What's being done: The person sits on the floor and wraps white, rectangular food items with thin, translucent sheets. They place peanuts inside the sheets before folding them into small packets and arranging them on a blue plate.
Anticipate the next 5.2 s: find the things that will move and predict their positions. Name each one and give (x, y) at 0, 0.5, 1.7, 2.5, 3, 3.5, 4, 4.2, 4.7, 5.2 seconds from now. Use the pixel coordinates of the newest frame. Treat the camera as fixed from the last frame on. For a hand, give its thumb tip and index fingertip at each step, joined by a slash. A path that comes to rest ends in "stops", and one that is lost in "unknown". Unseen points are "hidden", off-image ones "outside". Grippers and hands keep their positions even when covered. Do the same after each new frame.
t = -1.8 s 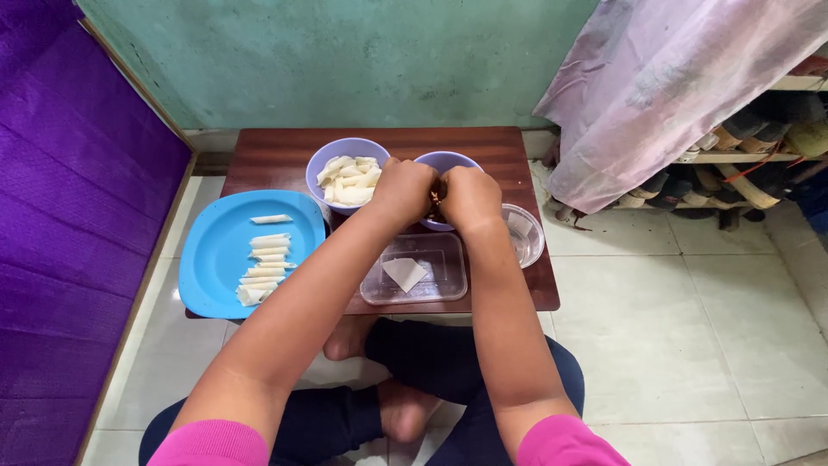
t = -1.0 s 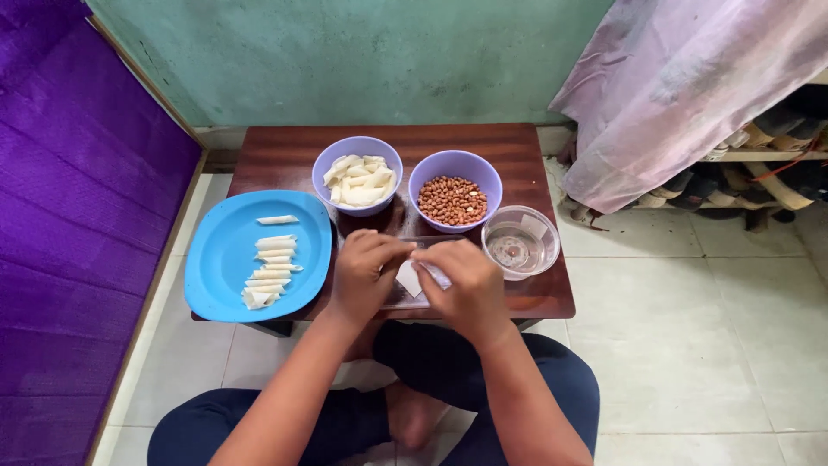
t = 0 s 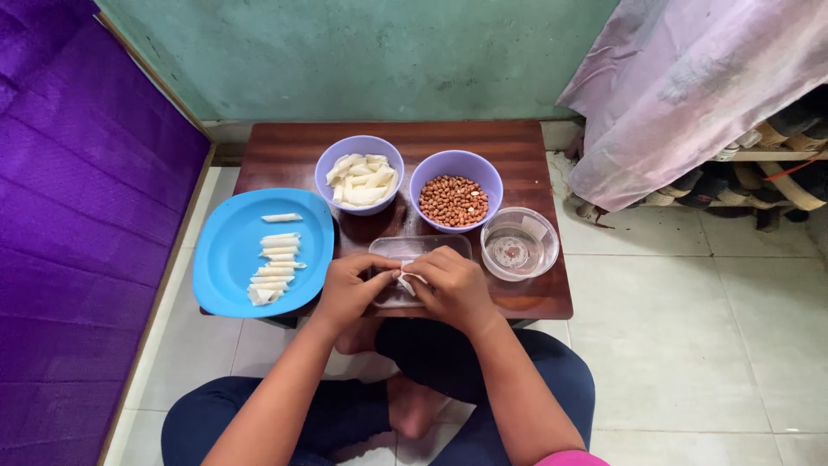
left hand: (398, 277)/(399, 266) (397, 282)/(400, 268) (397, 282)/(399, 273) (396, 281)/(397, 274) (398, 285)/(399, 278) (400, 282)/(400, 275) (399, 283)/(399, 280) stops
right hand: (406, 271)/(406, 271) (406, 278)/(404, 276) (404, 282)/(407, 278) (415, 302)/(411, 292) (412, 283)/(412, 275) (407, 272)/(405, 270) (406, 283)/(404, 278) (407, 283)/(407, 279) stops

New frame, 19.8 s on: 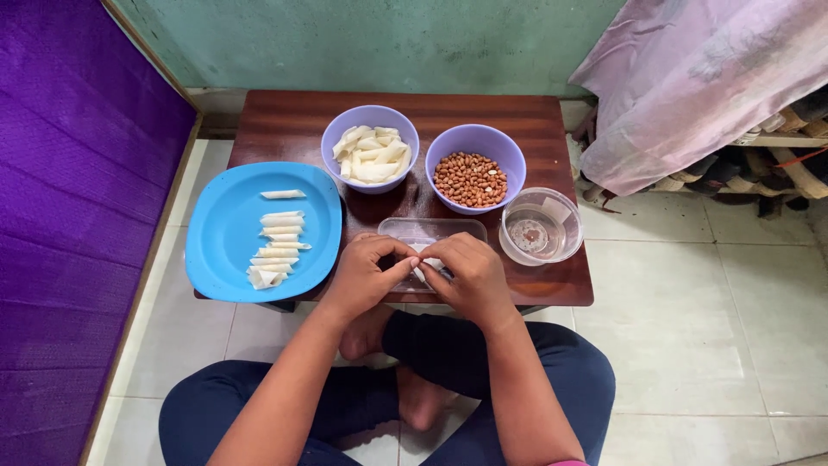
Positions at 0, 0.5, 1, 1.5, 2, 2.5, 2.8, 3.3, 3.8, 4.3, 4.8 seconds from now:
left hand: (415, 263)/(416, 260) (416, 263)/(416, 258) (416, 262)/(418, 256) (414, 262)/(419, 256) (413, 262)/(418, 256) (415, 261)/(416, 256) (414, 260)/(417, 254) (414, 260)/(415, 256) (411, 258)/(412, 236) (407, 253)/(401, 235) (406, 249)/(406, 248)

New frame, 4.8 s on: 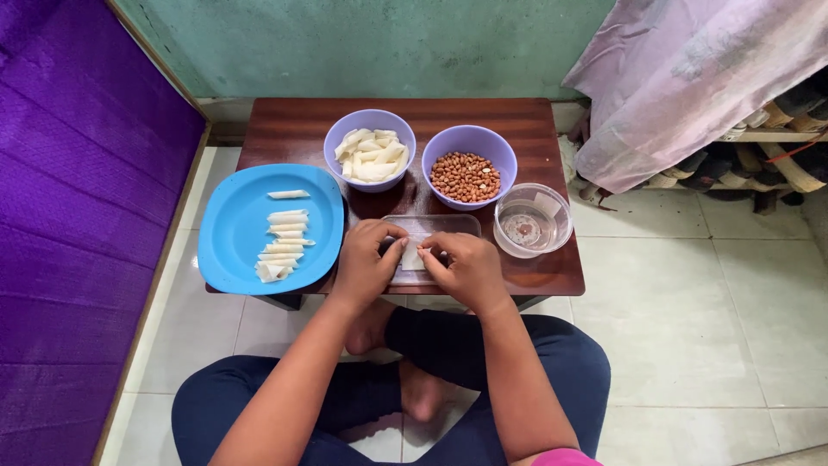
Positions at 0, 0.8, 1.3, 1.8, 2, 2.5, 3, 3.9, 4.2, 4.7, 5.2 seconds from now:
thin translucent white wrapper sheet: (413, 255) (410, 265) (411, 265) (412, 265) (411, 266) (412, 267) (416, 267) (420, 269) stops
left hand: (406, 242)/(405, 241) (405, 249)/(413, 242) (410, 254)/(413, 244) (413, 255)/(413, 246) (414, 258)/(412, 247) (412, 259)/(414, 249) (411, 256)/(418, 253) (415, 265)/(417, 255) stops

